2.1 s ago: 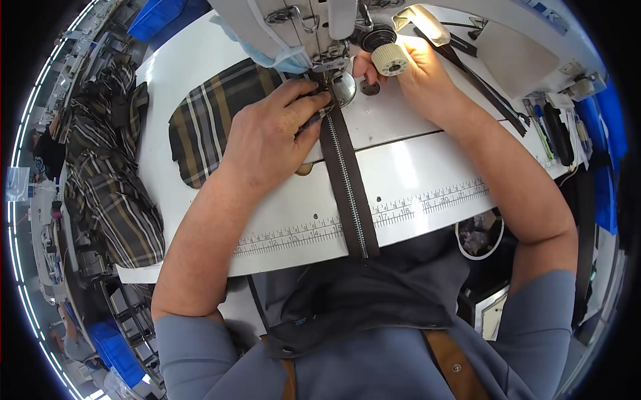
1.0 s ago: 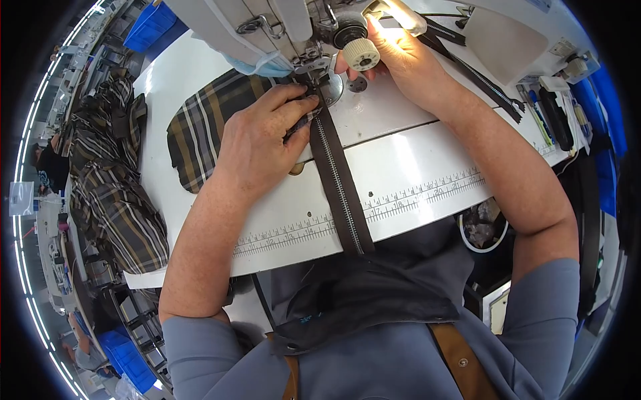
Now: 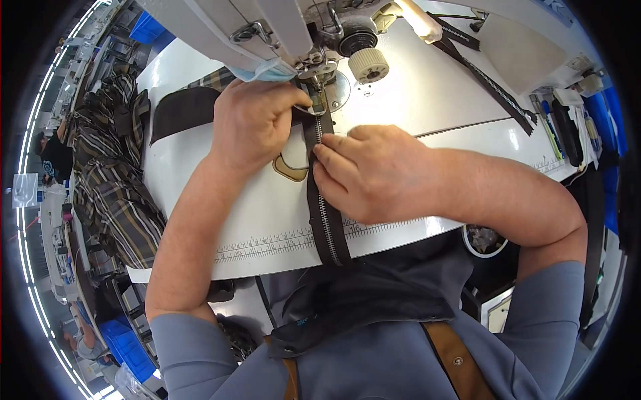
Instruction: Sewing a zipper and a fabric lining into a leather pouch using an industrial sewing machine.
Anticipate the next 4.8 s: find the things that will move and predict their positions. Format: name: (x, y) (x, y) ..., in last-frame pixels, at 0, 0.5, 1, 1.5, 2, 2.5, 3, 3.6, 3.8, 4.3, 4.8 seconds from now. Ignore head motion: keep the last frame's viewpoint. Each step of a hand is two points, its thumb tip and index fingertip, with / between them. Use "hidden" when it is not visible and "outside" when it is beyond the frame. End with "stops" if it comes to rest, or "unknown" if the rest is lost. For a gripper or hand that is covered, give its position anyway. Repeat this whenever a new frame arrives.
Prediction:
plaid-lined dark brown pouch panel: (200, 105) (201, 103) (200, 107) (199, 116) (199, 111) (195, 101) (190, 99) (202, 138) (207, 141) (261, 121) (278, 140)
brown zipper with metal teeth: (320, 195) (319, 194) (322, 190) (327, 189) (339, 180) (322, 186) (320, 190) (312, 189) (312, 186) (319, 189) (330, 176)
left hand: (280, 107)/(300, 94) (299, 122)/(316, 102) (301, 114)/(317, 96) (302, 118)/(316, 99) (277, 118)/(294, 101) (267, 101)/(291, 92) (293, 120)/(317, 97) (310, 118)/(310, 112) (315, 109)/(311, 104) (257, 173)/(259, 158) (300, 210)/(306, 181)
right hand: (345, 181)/(332, 164) (348, 185)/(334, 168) (349, 170)/(339, 153) (354, 165)/(343, 146) (365, 122)/(370, 103) (347, 158)/(331, 137) (348, 182)/(338, 166) (342, 172)/(329, 152) (341, 166)/(330, 148) (342, 175)/(329, 155) (364, 233)/(345, 209)

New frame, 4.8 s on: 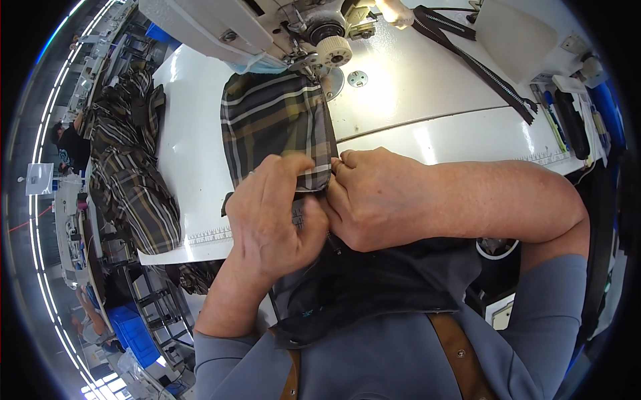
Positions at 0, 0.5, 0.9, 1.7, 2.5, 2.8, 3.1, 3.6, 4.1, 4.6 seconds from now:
plaid-lined dark brown pouch panel: (278, 128) (279, 129) (276, 126) (247, 90) (247, 86) (237, 79) (248, 84) (223, 83) (215, 92) (213, 111)
brown zipper with metal teeth: (332, 165) (341, 168) (342, 161) (325, 120) (316, 138) (314, 135) (312, 116) (314, 119) (311, 119) (309, 103)
left hand: (298, 194)/(303, 165) (328, 179)/(339, 147) (326, 179)/(339, 143) (310, 124)/(316, 96) (305, 119)/(314, 99) (289, 117)/(302, 93) (247, 122)/(272, 99) (297, 113)/(304, 98) (298, 108)/(306, 93) (301, 103)/(296, 103)
right hand: (362, 221)/(344, 196) (363, 231)/(349, 206) (363, 221)/(347, 198) (343, 165)/(332, 153) (345, 147)/(335, 135) (339, 137)/(324, 120) (336, 138)/(340, 133) (343, 145)/(334, 135) (340, 134)/(335, 124) (330, 132)/(337, 121)

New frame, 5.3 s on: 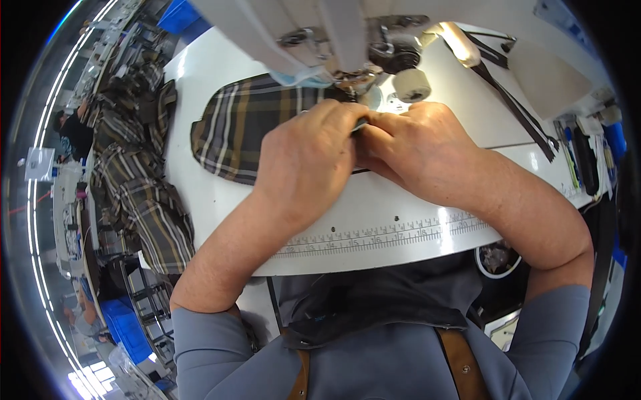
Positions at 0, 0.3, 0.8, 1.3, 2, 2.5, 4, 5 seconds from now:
plaid-lined dark brown pouch panel: (250, 125) (268, 129) (276, 101) (275, 103) (274, 111) (258, 121) (274, 122) (270, 119)
brown zipper with metal teeth: (350, 122) (353, 123) (357, 125) (354, 119) hidden hidden (367, 130) (367, 120)
left hand: (345, 142)/(355, 113) (370, 268)/(383, 215) (351, 129)/(345, 108) (341, 103)/(343, 88) (315, 148)/(340, 125) (334, 135)/(347, 114) (337, 146)/(363, 122) (337, 133)/(359, 110)
right hand: (371, 158)/(379, 144) (371, 167)/(383, 142) (373, 159)/(384, 138) (375, 156)/(385, 145) (367, 164)/(384, 146) (368, 179)/(368, 133) (392, 131)/(390, 120) (414, 95)/(426, 90)

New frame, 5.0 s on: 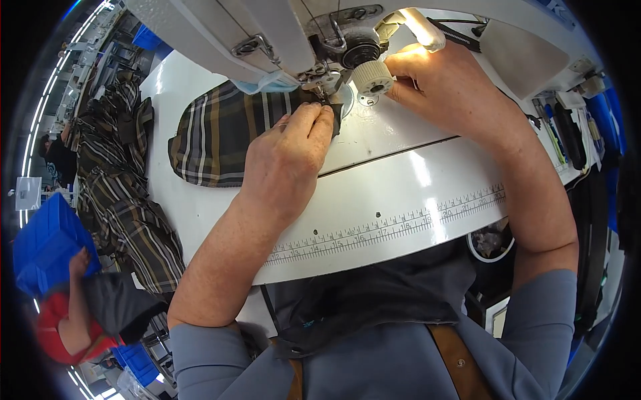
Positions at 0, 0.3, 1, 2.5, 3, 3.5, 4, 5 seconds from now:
plaid-lined dark brown pouch panel: (240, 128) (238, 127) (236, 124) (239, 116) (266, 200) (289, 220) (353, 334) (347, 332)
left hand: (309, 135)/(328, 110) (304, 136)/(327, 111) (304, 135)/(325, 109) (327, 131)/(329, 125) (359, 252)/(358, 237) (387, 308)/(383, 288) (319, 319)/(308, 309) (264, 320)/(263, 298)
right hand: (381, 87)/(394, 81) (381, 92)/(390, 84) (364, 49)/(371, 83) (375, 59)/(386, 93) (376, 67)/(393, 81) (379, 217)/(380, 207) (422, 316)/(425, 303) (439, 283)/(433, 267)

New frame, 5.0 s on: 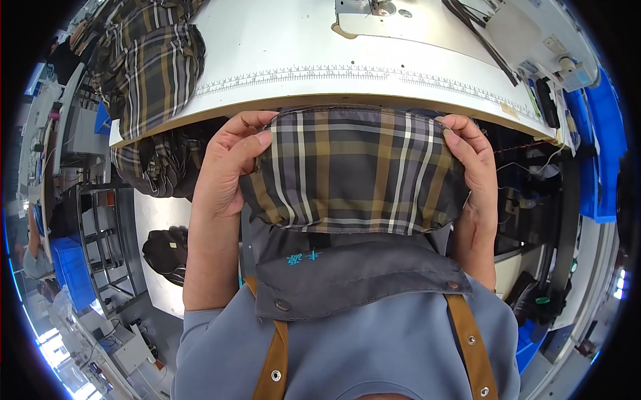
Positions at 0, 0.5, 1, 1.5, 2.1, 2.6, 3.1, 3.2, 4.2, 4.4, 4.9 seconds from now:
plaid-lined dark brown pouch panel: (353, 170) (352, 179) (351, 180) (357, 181) (362, 184) (370, 184) (363, 176) (361, 176) (358, 176) (357, 176) (318, 186)
brown zipper with metal teeth: hidden hidden hidden hidden (360, 152) (364, 155) hidden hidden hidden hidden (316, 133)
left hand: (266, 135)/(272, 115) (297, 135)/(298, 136) (318, 141)/(320, 139) (327, 142)/(327, 142) (334, 157)/(336, 145) (332, 156)/(336, 150) (324, 142)/(323, 122) (320, 141)/(321, 119) (311, 136)/(320, 117) (310, 137)/(321, 116) (327, 152)/(317, 98)
right hand: (445, 132)/(439, 121) (426, 154)/(423, 139) (384, 148)/(387, 142) (385, 155)/(383, 147) (380, 164)/(384, 151) (380, 165)/(385, 151) (389, 151)/(389, 148) (390, 150)/(389, 147) (391, 148)/(390, 146) (391, 147)/(390, 145) (394, 146)/(399, 108)

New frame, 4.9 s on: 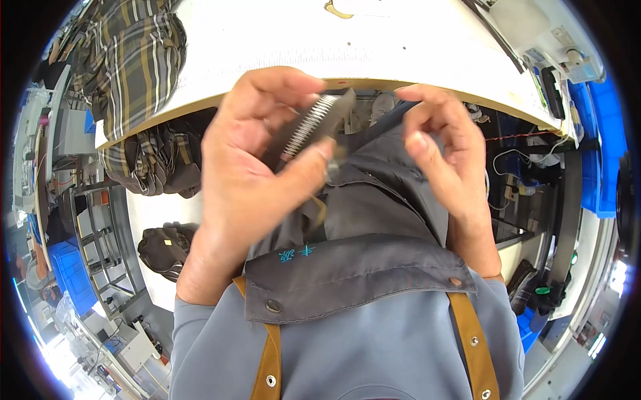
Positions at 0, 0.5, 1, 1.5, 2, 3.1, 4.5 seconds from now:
plaid-lined dark brown pouch panel: (312, 185) (400, 172) (415, 163) (399, 160) (391, 164) (359, 165) (347, 159)
brown zipper with metal teeth: (309, 125) (437, 120) (417, 118) (401, 130) (393, 133) (377, 120) (354, 128)
left hand: (322, 146)/(308, 85) (360, 125)/(357, 57) (360, 131)/(389, 89) (349, 139)/(363, 95) (349, 140)/(358, 103) (308, 107)/(299, 119) (267, 131)/(268, 118)
right hand: (397, 137)/(403, 95) (434, 134)/(429, 92) (465, 142)/(464, 107) (434, 138)/(443, 103) (423, 138)/(439, 110) (442, 106)/(437, 131) (437, 132)/(425, 117)

